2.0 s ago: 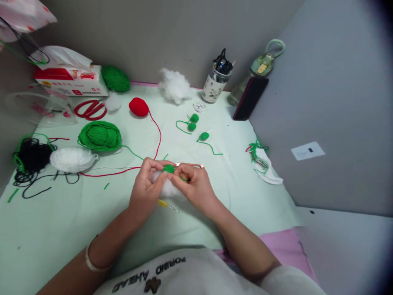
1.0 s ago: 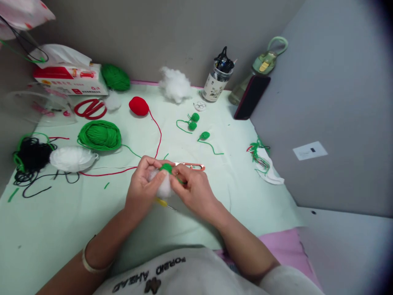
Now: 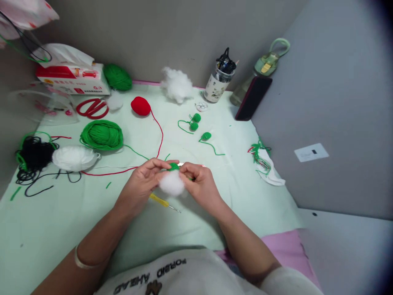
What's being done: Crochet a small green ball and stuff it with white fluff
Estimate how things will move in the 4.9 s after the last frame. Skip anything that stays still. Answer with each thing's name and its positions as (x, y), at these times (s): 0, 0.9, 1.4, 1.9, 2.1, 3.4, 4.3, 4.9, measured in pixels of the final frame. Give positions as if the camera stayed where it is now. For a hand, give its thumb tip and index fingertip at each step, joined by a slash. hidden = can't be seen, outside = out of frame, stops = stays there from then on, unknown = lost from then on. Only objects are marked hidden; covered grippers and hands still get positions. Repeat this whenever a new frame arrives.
small green crochet piece: (174, 166) (172, 169) (167, 170) (172, 169) (169, 170) (175, 167) (173, 168) (168, 170)
small tuft of white fluff: (172, 184) (174, 185) (164, 189) (171, 186) (169, 186) (171, 184) (169, 186) (167, 187)
left hand: (173, 172)/(169, 169) (174, 172)/(167, 169) (171, 171)/(166, 169) (172, 173)/(172, 166) (172, 174)/(168, 169) (168, 166)/(168, 167) (165, 168)/(169, 169) (173, 176)/(165, 170)
right hand: (179, 174)/(184, 182) (178, 174)/(185, 182) (171, 182)/(178, 187) (177, 175)/(187, 184) (174, 177)/(178, 186) (175, 174)/(187, 184) (177, 177)/(186, 184) (169, 176)/(180, 187)

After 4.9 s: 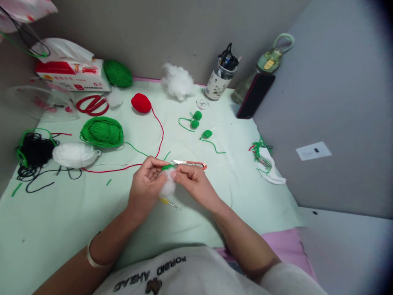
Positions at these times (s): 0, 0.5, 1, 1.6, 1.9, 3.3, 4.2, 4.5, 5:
left hand: (173, 174)/(165, 168) (172, 172)/(168, 166) (173, 169)/(169, 164) (168, 167)/(162, 163) (170, 169)/(167, 159) (171, 168)/(172, 164) (177, 172)/(174, 165) (172, 169)/(168, 167) (171, 170)/(172, 165)
right hand: (169, 174)/(180, 184) (172, 178)/(182, 186) (175, 175)/(179, 183) (168, 178)/(171, 184) (179, 167)/(182, 171) (174, 174)/(182, 183) (177, 172)/(185, 180) (171, 182)/(176, 189) (171, 173)/(182, 182)

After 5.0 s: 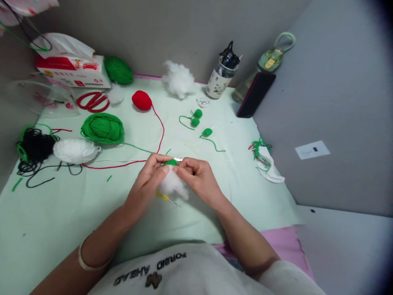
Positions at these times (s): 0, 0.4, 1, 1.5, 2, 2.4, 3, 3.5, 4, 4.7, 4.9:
small green crochet piece: (171, 163) (168, 167) (117, 137) (148, 153) (156, 156) (156, 156) (160, 159) (155, 153) (165, 159) (170, 156) (169, 156)
small tuft of white fluff: (173, 184) (168, 188) (121, 159) (141, 167) (147, 166) (150, 166) (153, 170) (152, 169) (156, 169) (164, 171) (165, 172)
yellow crochet hook: (163, 196) (163, 196) (155, 192) (177, 185) (180, 180) (182, 175) (169, 186) (182, 168) stops
left hand: (172, 167)/(172, 162) (173, 169)/(167, 164) (125, 138)/(109, 130) (152, 155)/(144, 149) (160, 159)/(153, 154) (159, 163)/(156, 156) (162, 160)/(159, 157) (158, 154)/(153, 151) (165, 163)/(163, 156) (170, 160)/(171, 150) (173, 164)/(176, 152)
right hand: (171, 169)/(182, 179) (171, 176)/(176, 183) (157, 195)/(158, 190) (173, 185)/(169, 183) (170, 171)/(163, 176) (174, 167)/(169, 171) (165, 180)/(161, 183) (170, 168)/(170, 168) (168, 162)/(172, 165) (173, 160)/(176, 170) (172, 159)/(174, 168)

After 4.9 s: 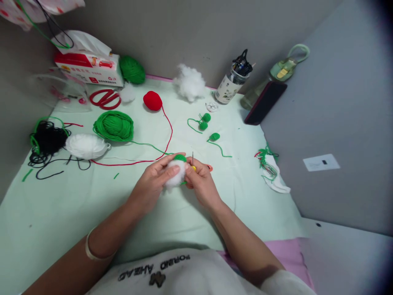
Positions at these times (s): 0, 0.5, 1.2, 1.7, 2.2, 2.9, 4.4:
small green crochet piece: (179, 158) (179, 159) (168, 157) (172, 160) (173, 162) (173, 168) (174, 161)
small tuft of white fluff: (174, 174) (177, 178) (169, 173) (169, 175) (171, 175) (170, 181) (171, 176)
yellow crochet hook: (194, 170) (195, 171) (200, 165) (198, 190) (199, 185) hidden (197, 188)
left hand: (184, 166)/(185, 154) (181, 163)/(186, 152) (172, 160)/(170, 156) (174, 165)/(177, 155) (176, 166)/(178, 159) (172, 169)/(180, 169) (177, 167)/(179, 161)
right hand: (183, 162)/(183, 170) (183, 161)/(180, 170) (198, 157)/(187, 164) (183, 172)/(174, 182) (184, 168)/(183, 175) (175, 185)/(173, 191) (182, 170)/(183, 182)

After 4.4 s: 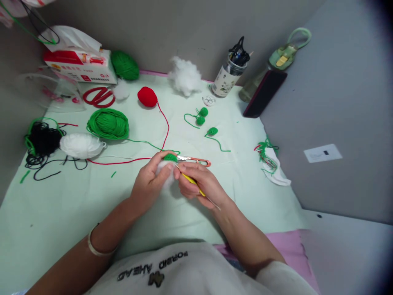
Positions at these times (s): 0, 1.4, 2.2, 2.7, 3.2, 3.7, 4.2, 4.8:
small green crochet piece: (170, 157) (169, 157) (162, 151) (166, 151) (175, 158) (171, 162) (175, 156) (164, 154)
small tuft of white fluff: (167, 173) (164, 175) (165, 170) (167, 170) (173, 177) (170, 181) (178, 177) (166, 173)
yellow crochet hook: (193, 184) (187, 188) (191, 214) stops
left hand: (173, 164)/(175, 157) (168, 159)/(175, 153) (164, 155)/(166, 145) (167, 154)/(168, 146) (174, 161)/(175, 156) (176, 166)/(171, 161) (177, 162)/(173, 156) (168, 156)/(161, 152)
right hand: (177, 166)/(178, 178) (175, 173)/(167, 190) (179, 168)/(173, 151) (191, 157)/(196, 172) (175, 164)/(186, 176) (176, 173)/(180, 179) (180, 162)/(182, 171) (175, 168)/(177, 172)

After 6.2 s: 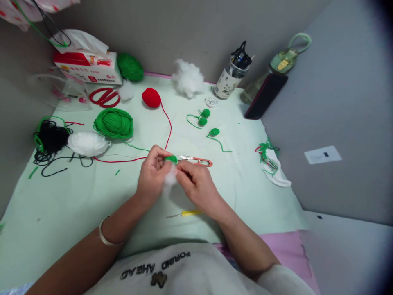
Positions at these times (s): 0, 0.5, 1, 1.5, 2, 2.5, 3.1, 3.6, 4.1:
left hand: (176, 161)/(169, 158) (179, 163)/(175, 155) (175, 160)/(173, 155) (171, 161)/(166, 158) (180, 163)/(171, 157) (182, 162)/(171, 155) (173, 160)/(167, 158) (176, 161)/(176, 151) (176, 159)/(171, 156)
right hand: (176, 170)/(179, 180) (180, 165)/(186, 173) (178, 164)/(184, 173) (172, 173)/(179, 178) (180, 161)/(184, 172) (175, 158)/(185, 171) (172, 171)/(178, 178) (178, 160)/(186, 171) (175, 161)/(184, 173)

